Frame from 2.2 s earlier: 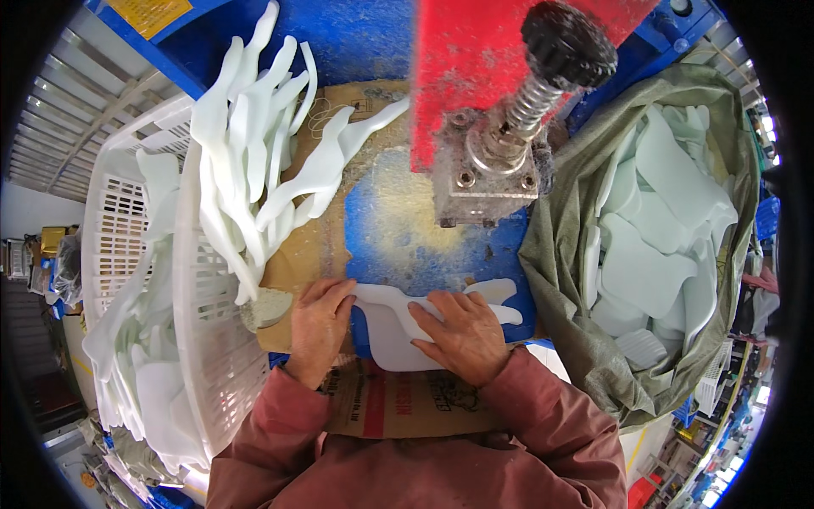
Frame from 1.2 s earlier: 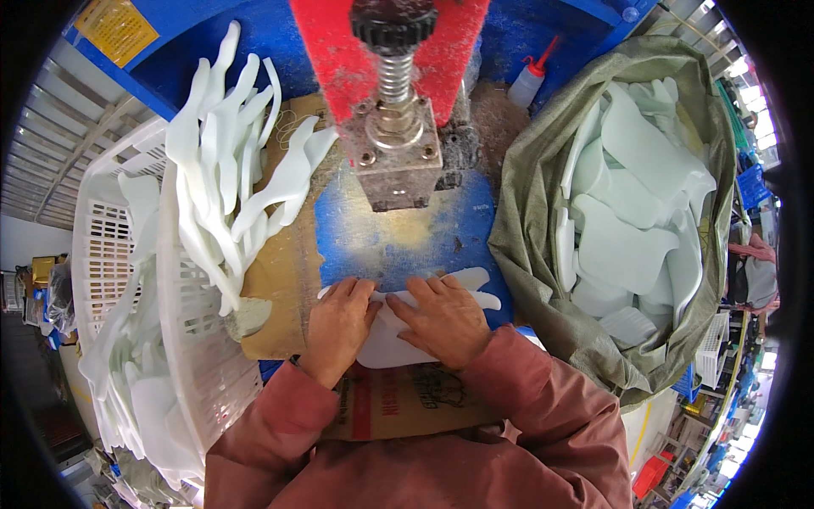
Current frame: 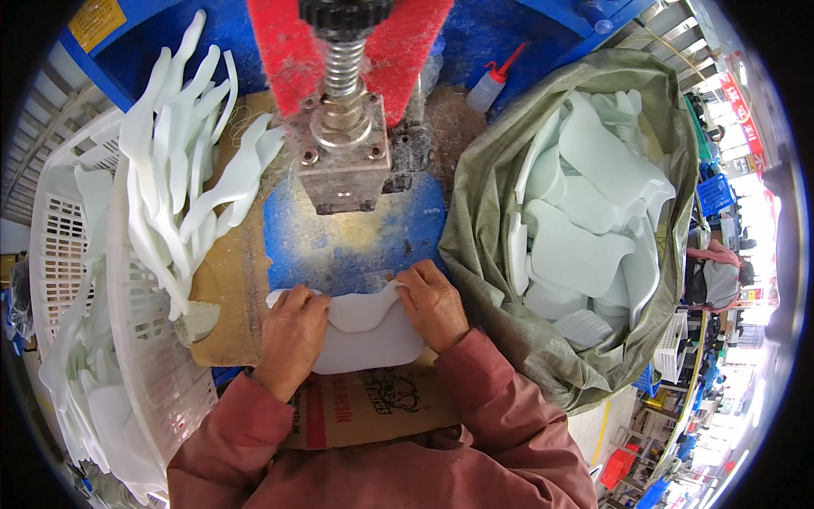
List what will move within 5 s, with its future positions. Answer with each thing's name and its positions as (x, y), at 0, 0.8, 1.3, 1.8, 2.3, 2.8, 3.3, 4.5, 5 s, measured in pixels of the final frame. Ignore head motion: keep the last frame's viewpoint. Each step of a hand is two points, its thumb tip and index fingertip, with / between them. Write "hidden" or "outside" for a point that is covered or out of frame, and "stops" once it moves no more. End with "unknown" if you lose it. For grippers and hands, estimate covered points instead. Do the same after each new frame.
wide white foam panel: (365, 344) (372, 328) (375, 327) (392, 315) (400, 304) (381, 330) (54, 269) hidden hidden
narrow wavy white foam strip: (356, 313) (354, 303) (355, 301) (363, 294) (378, 277) (373, 311) (50, 260) hidden hidden
left hand: (323, 310)/(325, 303) (381, 324)/(384, 306) (380, 325)/(383, 305) (390, 312)/(391, 305) (401, 286)/(397, 271) (379, 330)/(374, 295) (65, 269)/(36, 241) unknown
right hand: (402, 290)/(401, 277) (431, 285)/(433, 277) (429, 279)/(434, 275) (440, 272)/(447, 271) (434, 264)/(434, 262) (449, 308)/(443, 300) (435, 354)/(428, 328) (417, 345)/(407, 322) (432, 369)/(422, 340)

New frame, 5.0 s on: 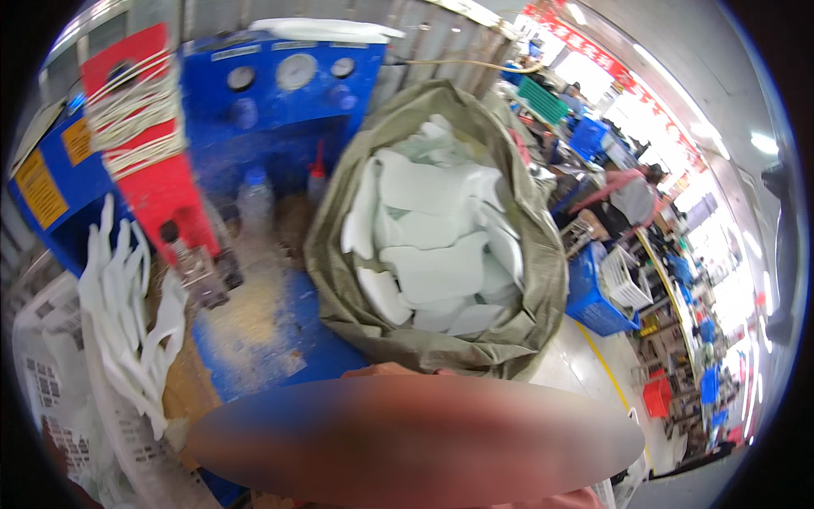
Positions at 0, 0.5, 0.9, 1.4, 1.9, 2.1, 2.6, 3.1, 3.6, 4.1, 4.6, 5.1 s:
wide white foam panel: (435, 271) (435, 271) (456, 258) (340, 366) (242, 400) (222, 394) (191, 382) (195, 378) (206, 358) (233, 336) (229, 326) (251, 331)
right hand: (345, 400)/(332, 384) (461, 279)/(482, 267) (462, 269)/(468, 259) (415, 350)/(411, 332) (288, 364)/(283, 362) (263, 347)/(261, 347) (229, 332)/(225, 335) (234, 330)/(231, 331) (252, 312)/(243, 305) (285, 292)/(281, 287) (278, 283)/(275, 280) (305, 289)/(297, 284)

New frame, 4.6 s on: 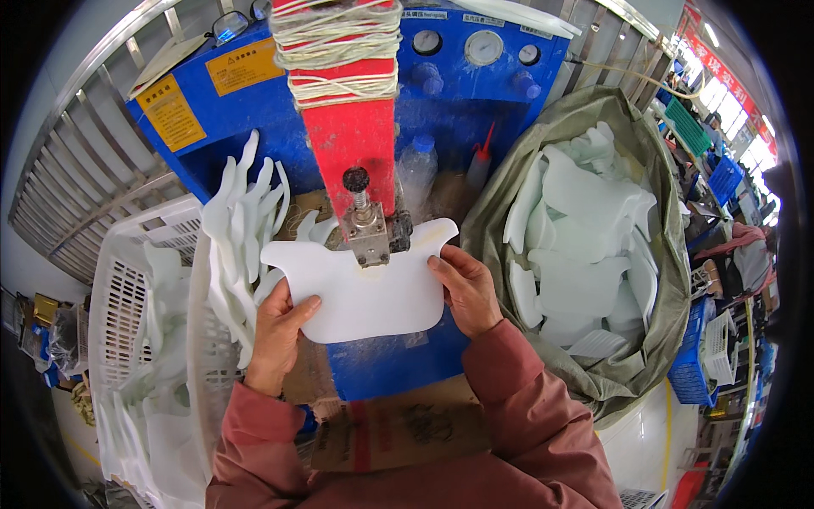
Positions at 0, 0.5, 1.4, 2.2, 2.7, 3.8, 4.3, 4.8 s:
wide white foam panel: (369, 293) (393, 304) (428, 314) (460, 325) (402, 370) (386, 364) stops
narrow wavy white foam strip: (307, 229) (307, 229) (307, 229) (307, 229) (307, 229) (373, 375) (367, 384) (363, 359)
left hand: (317, 300)/(314, 271) (339, 309)/(331, 272) (378, 321)/(369, 280) (413, 330)/(409, 293) (271, 318)/(261, 291) (313, 390)/(314, 369) (341, 401)/(342, 378) (344, 382)/(342, 362)
right hand: (433, 261)/(427, 257) (460, 275)/(451, 266) (498, 293)/(487, 280) (529, 310)/(519, 294) (456, 353)/(457, 347) (405, 402)/(389, 368) (404, 424)/(390, 383) (411, 408)/(390, 375)

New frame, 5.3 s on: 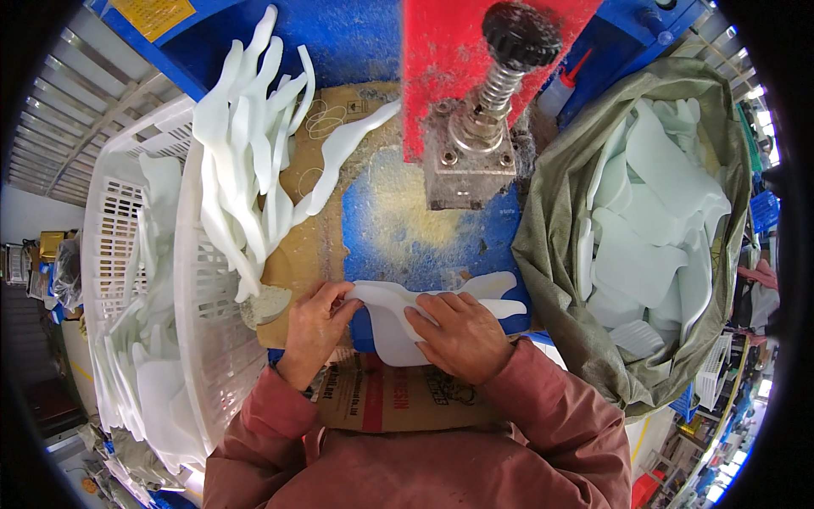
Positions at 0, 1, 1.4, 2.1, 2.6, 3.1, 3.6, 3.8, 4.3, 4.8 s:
wide white foam panel: (407, 333) (409, 335) (410, 335) (414, 338) (425, 344) (445, 340) (444, 338) (443, 339) (450, 322) (455, 319)
narrow wavy white foam strip: (417, 309) (414, 301) (416, 299) (416, 297) (420, 300) (437, 308) (437, 307) (436, 306) (440, 296) (440, 297)
left hand: (356, 304)/(351, 290) (352, 298)/(349, 285) (350, 299)/(348, 288) (348, 281)/(346, 276) (394, 292)/(395, 279) (403, 305)/(399, 293) (404, 306)/(400, 295) (403, 306)/(399, 294) (459, 315)/(464, 295) (457, 319)/(464, 293)
right hand: (425, 342)/(410, 309) (425, 325)/(411, 300) (422, 319)/(411, 298) (419, 312)/(412, 297) (432, 312)/(422, 296) (488, 295)/(487, 285) (483, 286)/(481, 276) (482, 286)/(480, 274) (505, 292)/(508, 283) (506, 281)/(509, 278)

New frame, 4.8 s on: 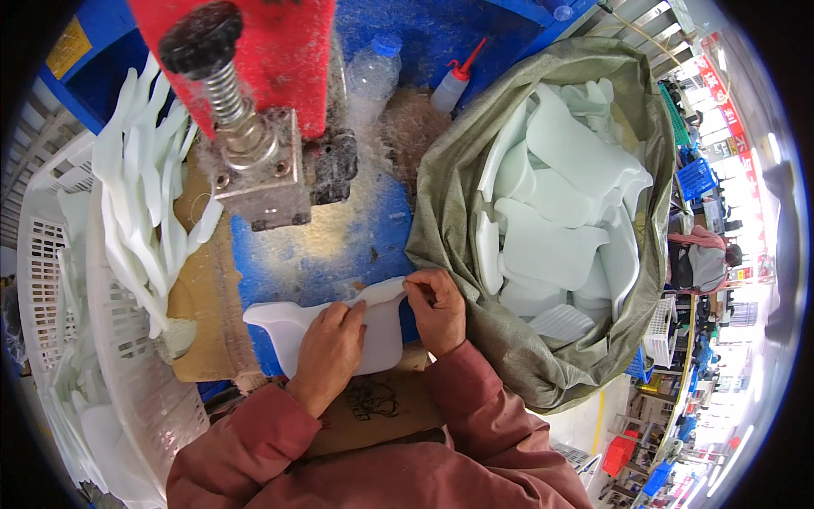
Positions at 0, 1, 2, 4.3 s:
wide white foam panel: (348, 333) (343, 334) (354, 351) (60, 319)
narrow wavy white foam strip: (333, 312) (332, 308) (348, 338) (46, 313)
left hand: (362, 331)/(363, 304) (363, 323)/(364, 308) (325, 346)/(320, 304) (42, 314)/(42, 295)
right hand: (407, 286)/(409, 283) (404, 278)/(412, 274) (410, 334)/(400, 323) (567, 269)/(581, 253)

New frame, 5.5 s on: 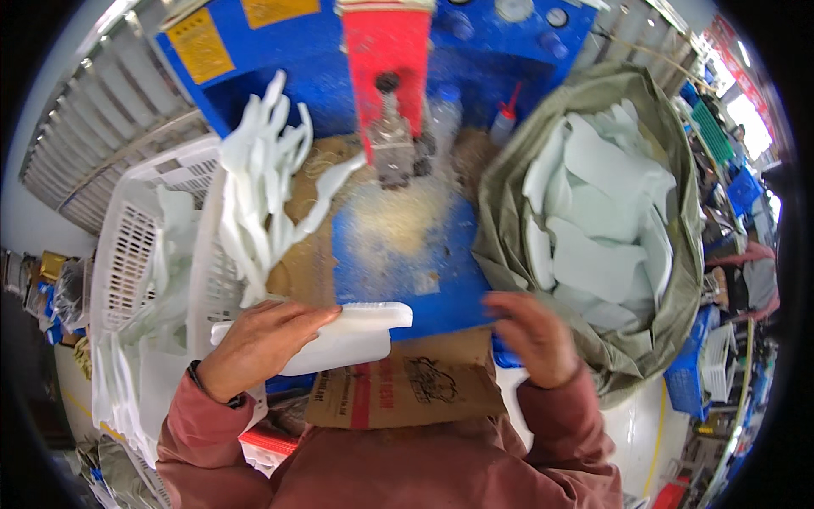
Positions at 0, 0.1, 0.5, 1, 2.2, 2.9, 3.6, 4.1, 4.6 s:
wide white foam panel: (328, 344) (346, 352) (360, 344) (365, 342) (383, 341) (344, 271) (372, 286) (386, 295) (367, 291)
narrow wavy white foam strip: (328, 316) (347, 327) (355, 321) (360, 323) (373, 329) (344, 320) (370, 319) (376, 316) (366, 312)
left hand: (313, 337)/(334, 311) (334, 344)/(357, 321) (350, 335)/(371, 314) (353, 328)/(368, 316) (368, 339)/(383, 327) (350, 332)/(347, 309) (376, 342)/(378, 327) (375, 341)/(377, 331) (371, 337)/(370, 328)
right hand: (507, 325)/(502, 299) (458, 336)/(447, 311) (440, 347)/(422, 330) (430, 343)/(417, 333) (425, 345)/(421, 325) (392, 366)/(394, 345) (395, 341)/(398, 324) (395, 342)/(397, 335) (380, 353)/(387, 330)

